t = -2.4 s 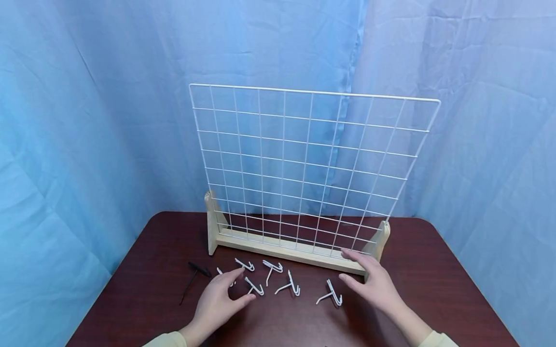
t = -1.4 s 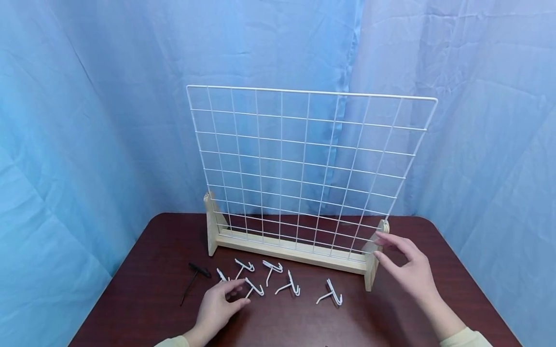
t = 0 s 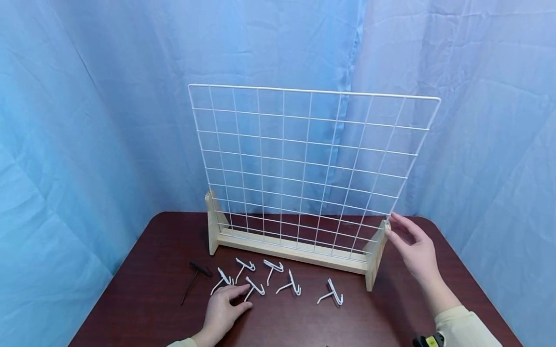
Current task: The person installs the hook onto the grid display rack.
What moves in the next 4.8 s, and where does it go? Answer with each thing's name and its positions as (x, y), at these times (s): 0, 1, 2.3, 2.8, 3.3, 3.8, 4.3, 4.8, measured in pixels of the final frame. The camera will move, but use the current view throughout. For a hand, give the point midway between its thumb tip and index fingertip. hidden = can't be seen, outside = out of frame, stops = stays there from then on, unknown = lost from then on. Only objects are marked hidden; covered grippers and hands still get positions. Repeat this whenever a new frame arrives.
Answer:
white wire hook: (255, 287) (255, 287) (257, 291) (256, 278) (253, 265) (248, 248) (240, 217) (230, 187)
left hand: (256, 292) (255, 293) (254, 291) (254, 281) (251, 269) (246, 245) (236, 217) (229, 189)

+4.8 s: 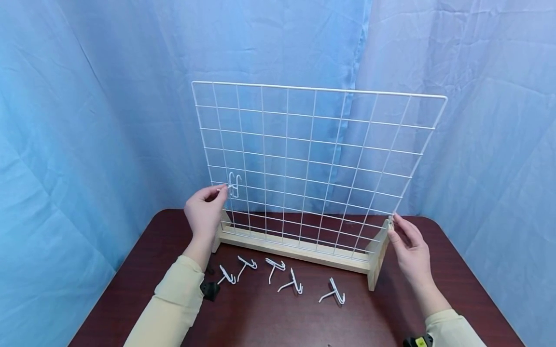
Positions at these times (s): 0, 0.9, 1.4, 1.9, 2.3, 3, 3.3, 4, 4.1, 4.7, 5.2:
left hand: (231, 187) (233, 175) (236, 187) (236, 211) (236, 226) (235, 250) (233, 255) (227, 269) (227, 272) (229, 280) (229, 280)

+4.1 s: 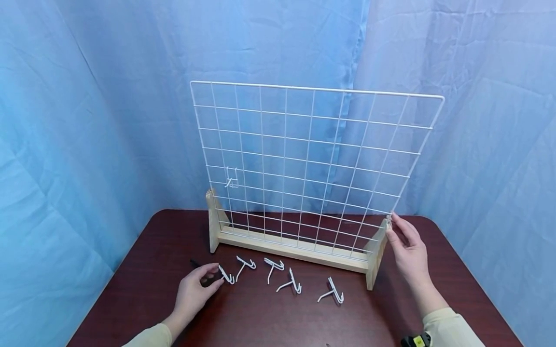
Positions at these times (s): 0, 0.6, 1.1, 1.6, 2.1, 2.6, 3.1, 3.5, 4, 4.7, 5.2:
white wire hook: (225, 277) (225, 277) (225, 277) (225, 277) (225, 278) (226, 281) (226, 282) (227, 282) (233, 278) (243, 261) (246, 246)
left hand: (226, 272) (228, 280) (227, 280) (227, 280) (227, 281) (226, 283) (227, 283) (228, 280) (234, 273) (242, 258) (245, 243)

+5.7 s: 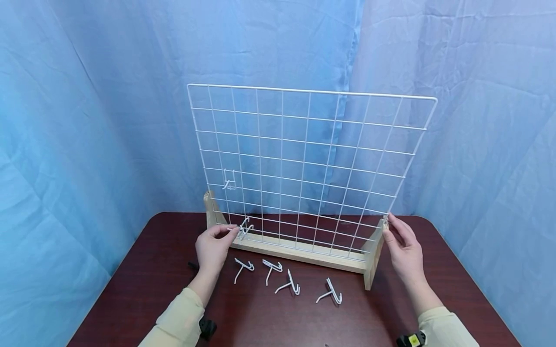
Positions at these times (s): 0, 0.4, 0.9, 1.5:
white wire hook: (244, 228) (244, 215) (247, 197) (248, 182)
left hand: (242, 226) (242, 213) (245, 196) (247, 182)

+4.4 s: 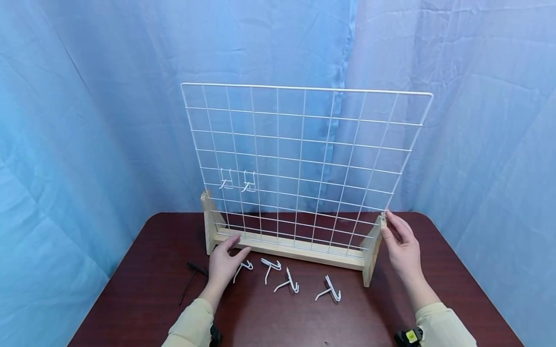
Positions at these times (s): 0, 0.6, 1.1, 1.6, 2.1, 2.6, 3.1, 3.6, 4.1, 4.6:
white wire hook: (243, 265) (243, 265) (243, 265) (243, 265) (243, 265) (241, 265) (244, 269) (246, 277) stops
left hand: (249, 239) (243, 253) (242, 265) (244, 268) (245, 270) (244, 271) (244, 273) (245, 275) (247, 277) (250, 273)

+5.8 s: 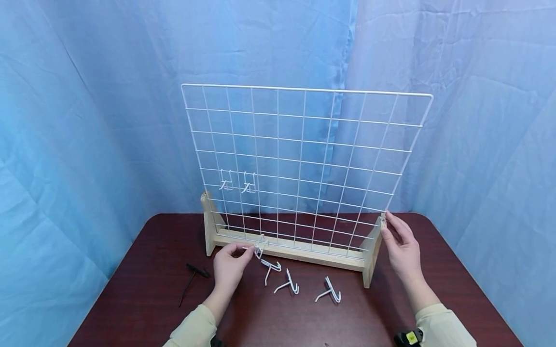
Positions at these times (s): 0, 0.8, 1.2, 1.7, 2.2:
white wire hook: (260, 248) (270, 228) (269, 218) (269, 201) (267, 186)
left hand: (259, 246) (267, 227) (268, 217) (268, 200) (267, 187)

